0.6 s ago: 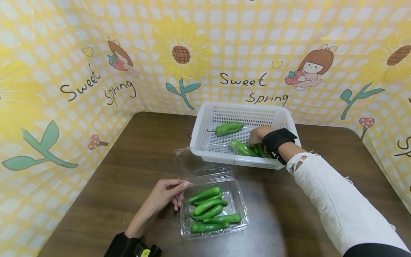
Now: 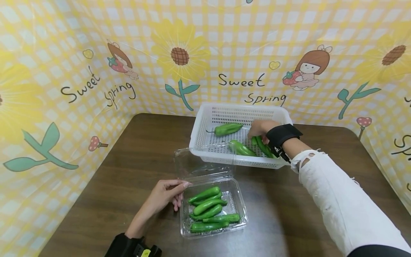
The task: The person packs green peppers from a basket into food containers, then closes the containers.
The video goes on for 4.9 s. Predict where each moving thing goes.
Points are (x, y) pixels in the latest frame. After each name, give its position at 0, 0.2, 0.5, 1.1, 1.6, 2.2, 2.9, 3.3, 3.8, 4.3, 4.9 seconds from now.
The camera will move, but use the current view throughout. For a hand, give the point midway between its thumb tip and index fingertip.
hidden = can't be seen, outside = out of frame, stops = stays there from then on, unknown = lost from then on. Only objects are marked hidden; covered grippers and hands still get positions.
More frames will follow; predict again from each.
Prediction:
pair of slender green peppers: (261, 145) (260, 144) (259, 141) (260, 138) (266, 138) (268, 150) (258, 168) (243, 180) (227, 194) (211, 205) (200, 215)
right hand: (245, 139) (243, 136) (240, 130) (242, 131) (248, 129) (249, 143) (243, 167) (233, 181) (219, 195) (204, 205) (196, 216)

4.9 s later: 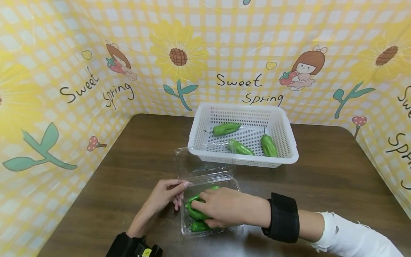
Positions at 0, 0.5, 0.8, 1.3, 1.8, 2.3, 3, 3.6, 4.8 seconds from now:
pair of slender green peppers: (199, 213) (200, 216) (204, 217) (210, 219) (212, 219) (213, 221) (216, 223) (219, 219) (221, 212)
right hand: (195, 215) (196, 215) (202, 217) (210, 214) (211, 213) (212, 214) (214, 216) (216, 211) (245, 132)

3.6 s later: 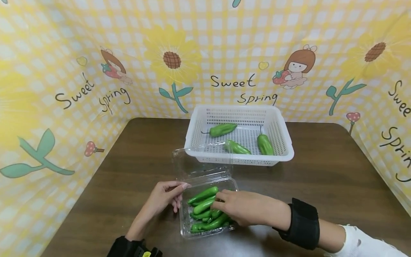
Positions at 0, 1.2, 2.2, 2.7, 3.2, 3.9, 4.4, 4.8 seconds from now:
right hand: (214, 211) (239, 131) (232, 127) (231, 138) (230, 143) (231, 150) (230, 150) (229, 146)

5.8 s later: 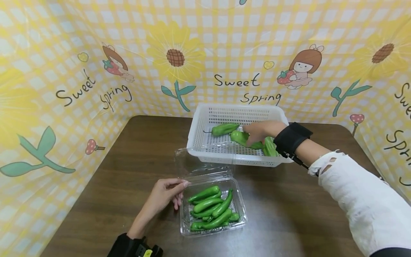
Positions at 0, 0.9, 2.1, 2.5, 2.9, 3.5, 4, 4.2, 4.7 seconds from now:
large light green pepper: (246, 140) (257, 136) (270, 139) (273, 147) (268, 159) (248, 182) (231, 198) (224, 205) (214, 214)
right hand: (239, 141) (249, 136) (265, 142) (268, 152) (264, 163) (245, 184) (228, 197) (221, 203) (211, 213)

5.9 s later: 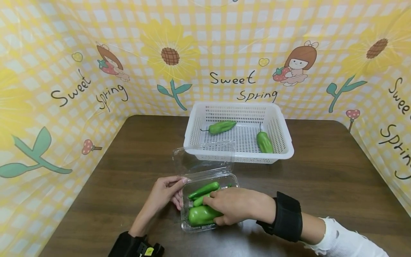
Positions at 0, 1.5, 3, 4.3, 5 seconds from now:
right hand: (205, 214) (205, 200) (239, 116) (252, 131) (251, 141)

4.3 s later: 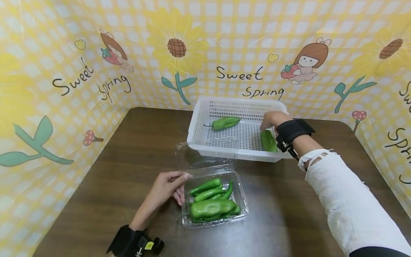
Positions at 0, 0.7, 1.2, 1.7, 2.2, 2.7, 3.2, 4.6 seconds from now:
large green pepper with curved stem: (268, 141) (268, 143) (265, 143) (261, 140) (257, 134) (257, 133) (262, 131) (270, 144)
right hand: (257, 129) (256, 139) (254, 141) (249, 135) (246, 131) (247, 132) (251, 131) (257, 141)

